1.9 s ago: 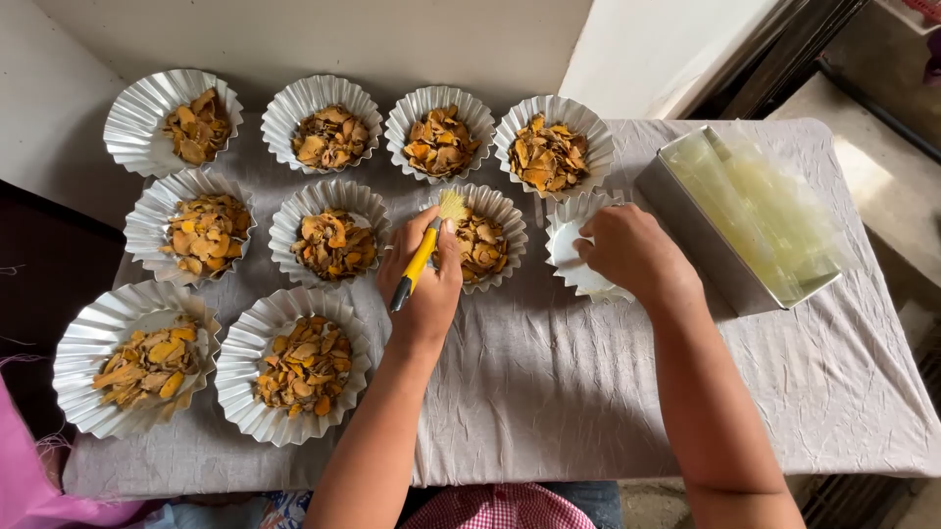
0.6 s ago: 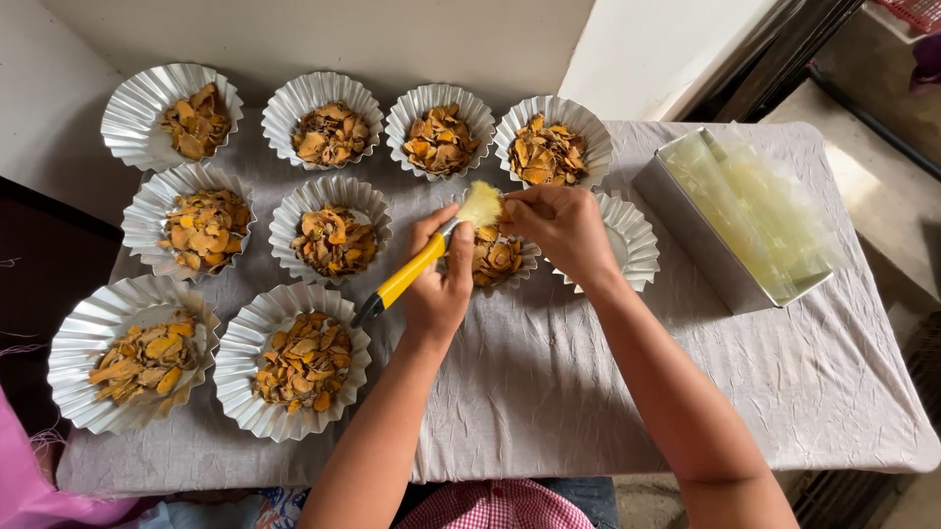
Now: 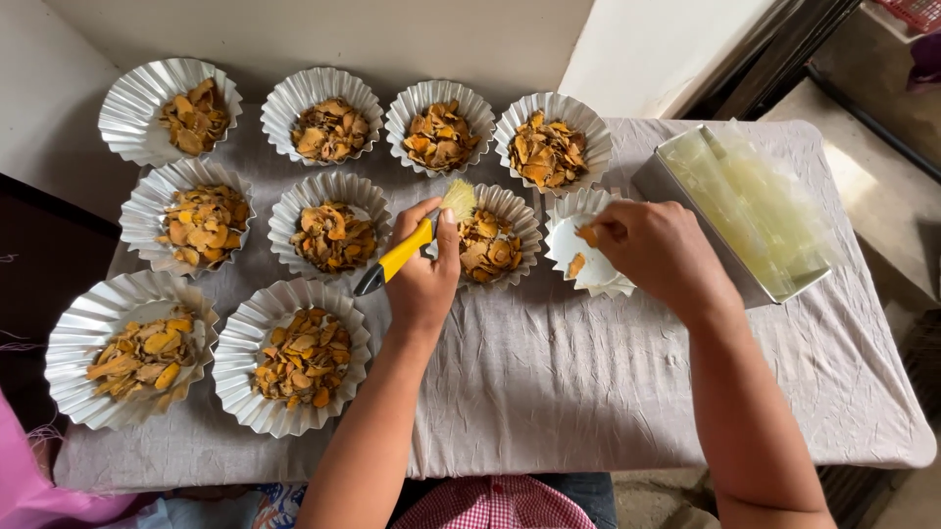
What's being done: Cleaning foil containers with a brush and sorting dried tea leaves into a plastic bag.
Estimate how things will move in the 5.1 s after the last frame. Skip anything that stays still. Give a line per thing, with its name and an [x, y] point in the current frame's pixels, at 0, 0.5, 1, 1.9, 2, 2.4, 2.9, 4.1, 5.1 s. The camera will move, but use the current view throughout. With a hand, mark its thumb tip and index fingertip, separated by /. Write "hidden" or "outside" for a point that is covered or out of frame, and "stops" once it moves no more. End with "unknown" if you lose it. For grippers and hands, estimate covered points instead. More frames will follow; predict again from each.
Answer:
yellow-handled brush: [413, 244] [420, 245] [413, 251] [420, 251] [419, 250] [412, 246] [422, 258] [426, 243] [428, 205]
round dried orange slice: [587, 234] hidden hidden hidden hidden [609, 248] stops
dried orange slice: hidden hidden hidden hidden hidden hidden [498, 212] [497, 224] [606, 233]
left hand: [448, 213]/[438, 198] [454, 214]/[444, 200] [454, 219]/[446, 203] [458, 220]/[448, 205] [455, 218]/[445, 204] [453, 216]/[438, 198] [460, 224]/[457, 216] [466, 220]/[465, 211] [468, 184]/[464, 173]
right hand: [603, 230]/[599, 231] [504, 260]/[503, 249] [503, 231]/[501, 222] [598, 244]/[602, 232] [567, 231]/[570, 213] [461, 259]/[467, 253] [514, 209]/[507, 195] [497, 210]/[490, 192] [482, 235]/[480, 229]

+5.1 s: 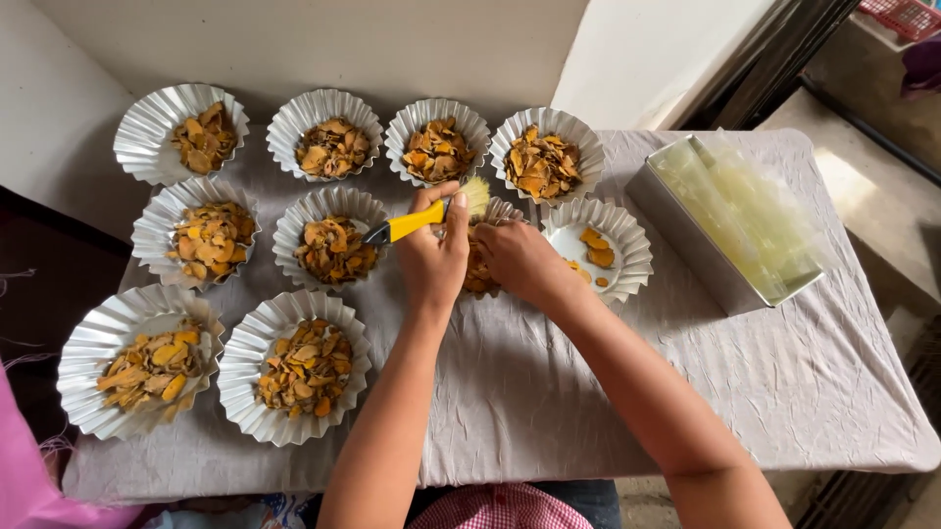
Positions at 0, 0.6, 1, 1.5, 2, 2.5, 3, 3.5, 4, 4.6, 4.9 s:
yellow-handled brush: [423, 217] [447, 232] [439, 240] [417, 244] [422, 247] [403, 248] [400, 244] [398, 244] [415, 249] [413, 243] [401, 243]
oval dried orange slice: hidden [509, 218] [576, 229] [577, 233] [577, 233] [577, 233] [577, 233] [577, 233] [577, 233] [577, 233] hidden
left hand: [461, 197]/[457, 186] [476, 214]/[477, 201] [466, 223]/[461, 213] [446, 216]/[440, 203] [462, 226]/[460, 218] [448, 224]/[448, 214] [438, 218]/[433, 209] [435, 215]/[428, 206] [458, 226]/[456, 215] [442, 217]/[437, 208] [435, 216]/[430, 207]
right hand: [478, 246]/[476, 241] [508, 215]/[512, 199] [582, 227]/[583, 215] [473, 268]/[469, 259] [487, 225]/[486, 213] [498, 214]/[491, 203] [573, 255]/[569, 241] [464, 269]/[469, 266] [494, 216]/[494, 196] [596, 244]/[590, 235] [500, 252]/[493, 236]

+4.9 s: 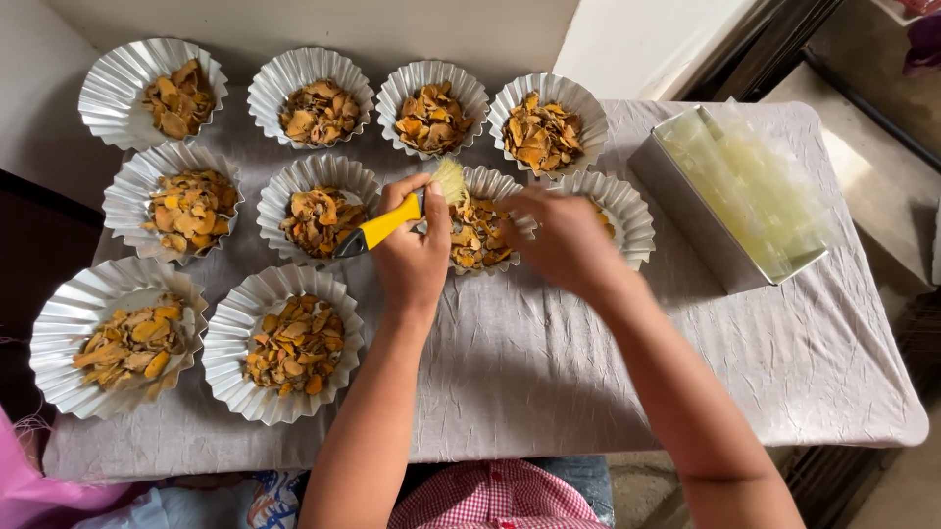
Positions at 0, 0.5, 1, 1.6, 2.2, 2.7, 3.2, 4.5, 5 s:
yellow-handled brush: [398, 217] [406, 223] [444, 224] [393, 219] [388, 214] [385, 213] [439, 226] [405, 215] [428, 212]
left hand: [434, 189]/[429, 179] [443, 189]/[437, 176] [468, 204]/[467, 193] [431, 189]/[421, 176] [435, 189]/[429, 179] [430, 188]/[425, 176] [468, 205]/[467, 194] [446, 191]/[440, 179] [445, 196]/[443, 187]
right hand: [502, 229]/[494, 212] [479, 203]/[479, 188] [518, 188]/[522, 177] [467, 221]/[458, 211] [483, 209]/[479, 201] [478, 210]/[485, 195] [495, 223]/[503, 180] [485, 196]/[478, 183] [522, 197]/[511, 173]

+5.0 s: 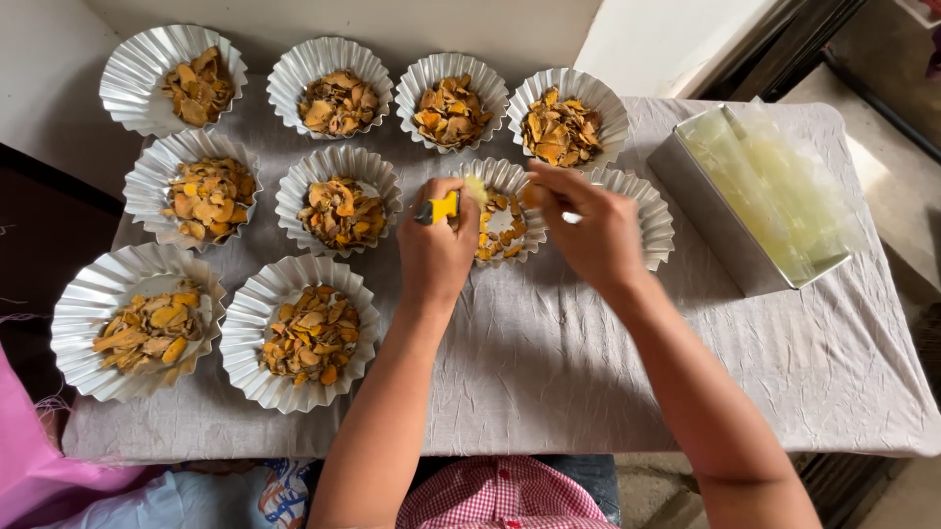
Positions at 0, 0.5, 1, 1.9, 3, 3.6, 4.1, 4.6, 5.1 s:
yellow-handled brush: [445, 206] [418, 202] [423, 204] [417, 201] [438, 209] [424, 206] [411, 206] [409, 205] [421, 201]
left hand: [462, 189]/[461, 180] [451, 184]/[443, 174] [454, 180]/[448, 170] [453, 181]/[450, 174] [463, 193]/[462, 183] [454, 182]/[451, 173] [445, 178]/[438, 168] [443, 179]/[438, 170] [470, 189]/[468, 184]
right hand: [541, 192]/[531, 168] [504, 222]/[498, 203] [485, 221]/[490, 217] [600, 222]/[589, 210] [490, 192]/[488, 180] [597, 207]/[596, 197] [472, 212]/[474, 205] [479, 212]/[478, 206] [508, 173]/[505, 169]

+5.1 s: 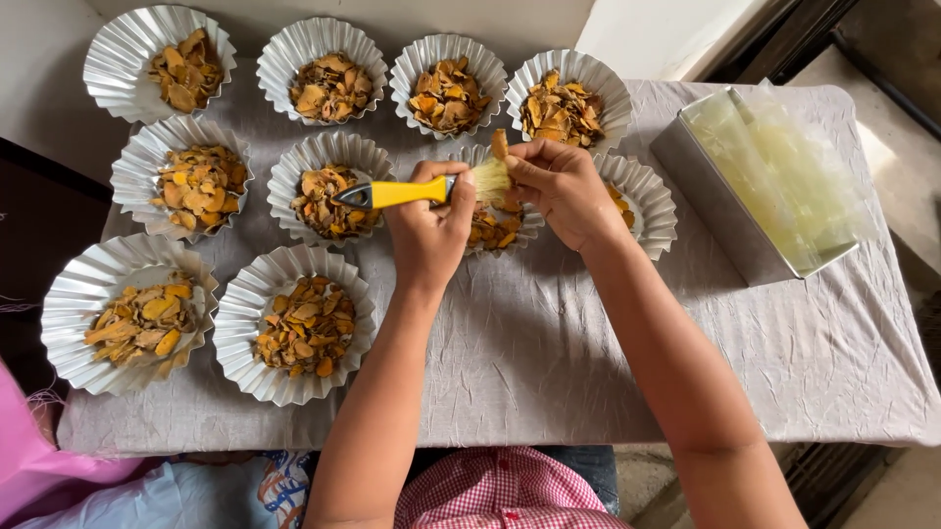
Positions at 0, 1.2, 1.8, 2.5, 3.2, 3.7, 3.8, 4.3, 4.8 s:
yellow-handled brush: [419, 190] [401, 191] [400, 195] [403, 193] [393, 198] [407, 196] stops
left hand: [468, 177]/[467, 172] [439, 164]/[436, 156] [449, 169]/[443, 160] [448, 170]/[444, 163] [434, 166]/[428, 155] [457, 174]/[454, 167] [453, 174]/[447, 166] [445, 167]/[440, 161] [445, 167]/[440, 159]
right hand: [508, 160]/[505, 156] [481, 239]/[482, 220] [485, 198]/[486, 189] [570, 197]/[573, 179] [451, 232]/[460, 216] [495, 182]/[488, 172] [500, 183]/[495, 173] [588, 214]/[580, 192] [466, 237]/[484, 222]

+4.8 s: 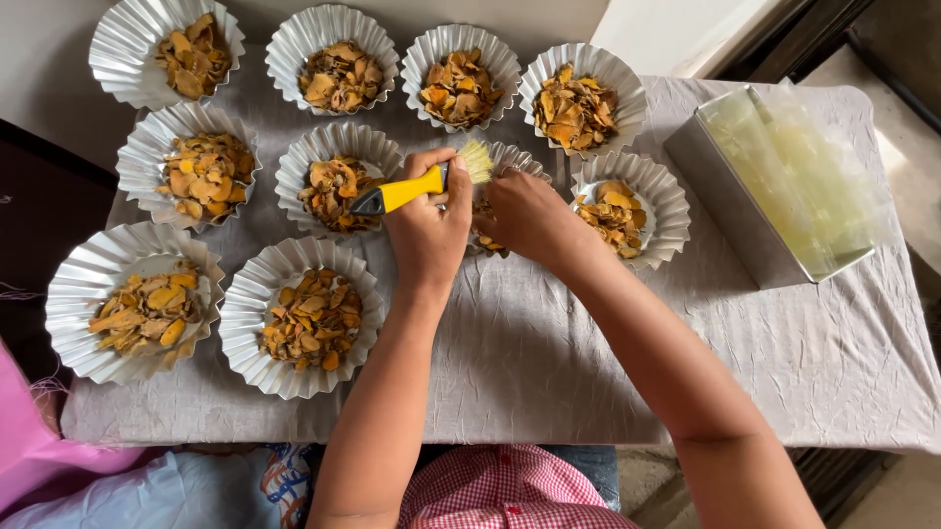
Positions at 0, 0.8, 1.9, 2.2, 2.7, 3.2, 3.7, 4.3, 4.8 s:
yellow-handled brush: [418, 185] [418, 184] [425, 178] [419, 174] [419, 175] [405, 181] [397, 182] [425, 181] [416, 179]
small dried orange pieces: hidden hidden hidden hidden [497, 195] [501, 185] [513, 170] [610, 194] hidden
right hand: [476, 231]/[494, 217] [504, 181]/[506, 173] [494, 240]/[493, 230] [488, 209]/[480, 183] [491, 210]/[483, 191] [502, 187]/[503, 165] [526, 167]/[519, 149] [618, 219]/[613, 196] [495, 243]/[505, 216]

